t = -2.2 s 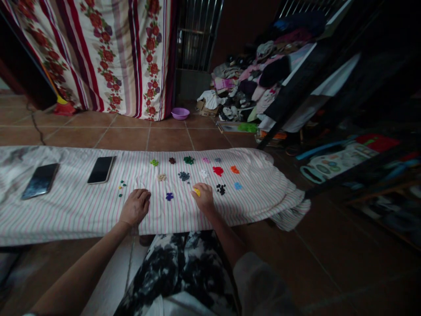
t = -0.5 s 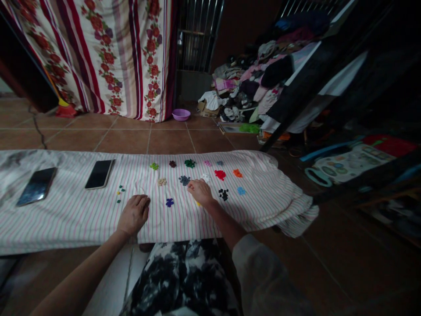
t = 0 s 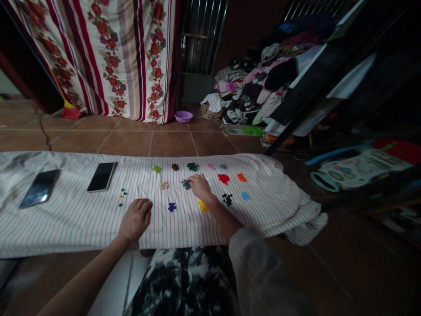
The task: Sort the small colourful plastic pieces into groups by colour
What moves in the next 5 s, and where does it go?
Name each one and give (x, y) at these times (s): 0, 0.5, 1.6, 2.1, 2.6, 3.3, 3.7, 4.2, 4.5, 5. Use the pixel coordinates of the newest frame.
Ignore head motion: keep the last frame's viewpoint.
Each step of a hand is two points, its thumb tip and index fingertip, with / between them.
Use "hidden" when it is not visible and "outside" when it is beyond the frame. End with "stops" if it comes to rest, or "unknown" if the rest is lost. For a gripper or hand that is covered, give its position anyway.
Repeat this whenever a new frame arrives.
right hand: (191, 182)/(186, 182) (196, 182)/(190, 179) (196, 203)/(194, 202) (197, 201)/(195, 201) (225, 198)/(224, 192) (223, 199)/(224, 191) (220, 197)/(218, 196) (228, 204)/(228, 196) (225, 203)/(226, 194) (233, 199)/(231, 194)

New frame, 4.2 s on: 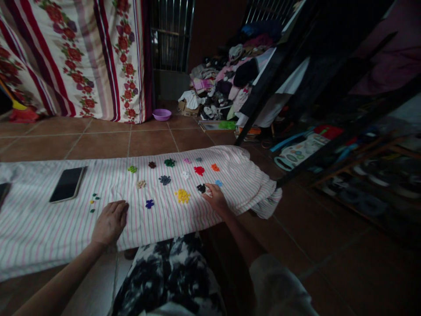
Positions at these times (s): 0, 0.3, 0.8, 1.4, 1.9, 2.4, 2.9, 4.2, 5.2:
dark green plastic piece: (98, 197) (98, 197) (98, 197) (98, 197) (98, 197) (98, 197) (98, 197) (100, 191) (173, 159)
right hand: (204, 193)/(204, 185) (202, 192)/(202, 184) (208, 187)/(206, 183) (216, 184)/(215, 181) (215, 184)/(214, 182) (212, 179)/(209, 179) (172, 180)/(166, 180) (103, 192)/(101, 193) (176, 159)/(173, 158)

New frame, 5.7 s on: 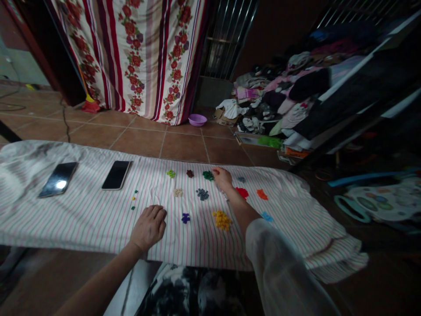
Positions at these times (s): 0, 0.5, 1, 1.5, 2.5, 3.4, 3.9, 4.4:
pair of dark green plastic pieces: (136, 193) (136, 193) (136, 193) (137, 190) (141, 184) (213, 173) hidden hidden
left hand: (162, 220)/(167, 216) (162, 221)/(165, 217) (162, 220)/(165, 214) (165, 222)/(166, 206) (164, 226)/(165, 220) (162, 220)/(167, 215) stops
right hand: (216, 172)/(211, 170) (185, 174)/(179, 172) (139, 189)/(132, 188) unknown

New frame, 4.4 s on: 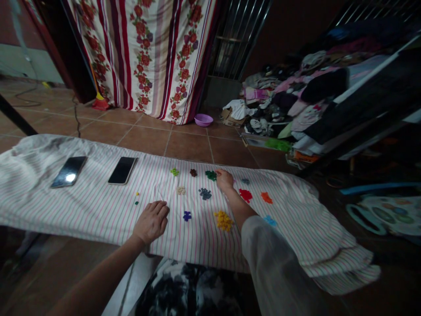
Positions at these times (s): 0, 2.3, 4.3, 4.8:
dark green plastic piece: (136, 203) (138, 202) (216, 174) hidden
right hand: (220, 176)/(214, 171) (139, 202)/(137, 200) (218, 175)/(212, 171) (219, 176)/(215, 171)

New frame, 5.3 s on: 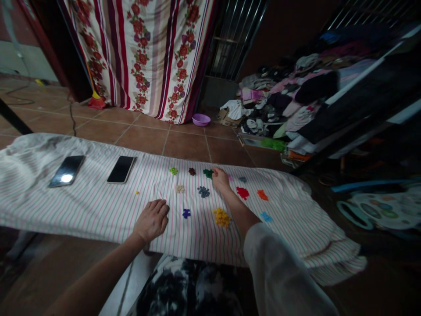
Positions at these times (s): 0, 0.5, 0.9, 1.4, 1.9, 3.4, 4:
yellow plastic piece: (137, 192) (137, 192) (137, 192) (137, 192) (135, 199) (221, 209) hidden
left hand: (165, 215)/(168, 211) (164, 216)/(167, 211) (149, 221)/(154, 211) (124, 197)/(125, 198) stops

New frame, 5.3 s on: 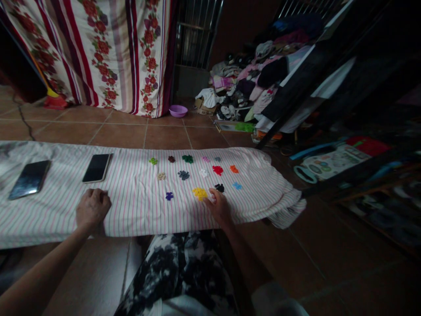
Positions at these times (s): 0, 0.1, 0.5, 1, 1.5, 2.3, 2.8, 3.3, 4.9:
pile of purple plastic pieces: (169, 196) (169, 196) (169, 196) (168, 195) (162, 196) (158, 196) (157, 196) (160, 195) (156, 196)
left hand: (106, 195)/(105, 194) (105, 194)/(105, 194) (105, 195)/(106, 194) (105, 194)/(105, 194) (104, 194)/(105, 194) (142, 199)/(144, 193) (152, 200)/(155, 195) (160, 199)/(160, 193) (105, 175)/(78, 170)
right hand: (206, 197)/(208, 190) (202, 200)/(205, 190) (201, 198)/(201, 191) (168, 199)/(165, 192) (163, 200)/(160, 195) (161, 198)/(156, 193) (164, 197)/(157, 189) (167, 195)/(161, 185) (196, 187)/(191, 184)

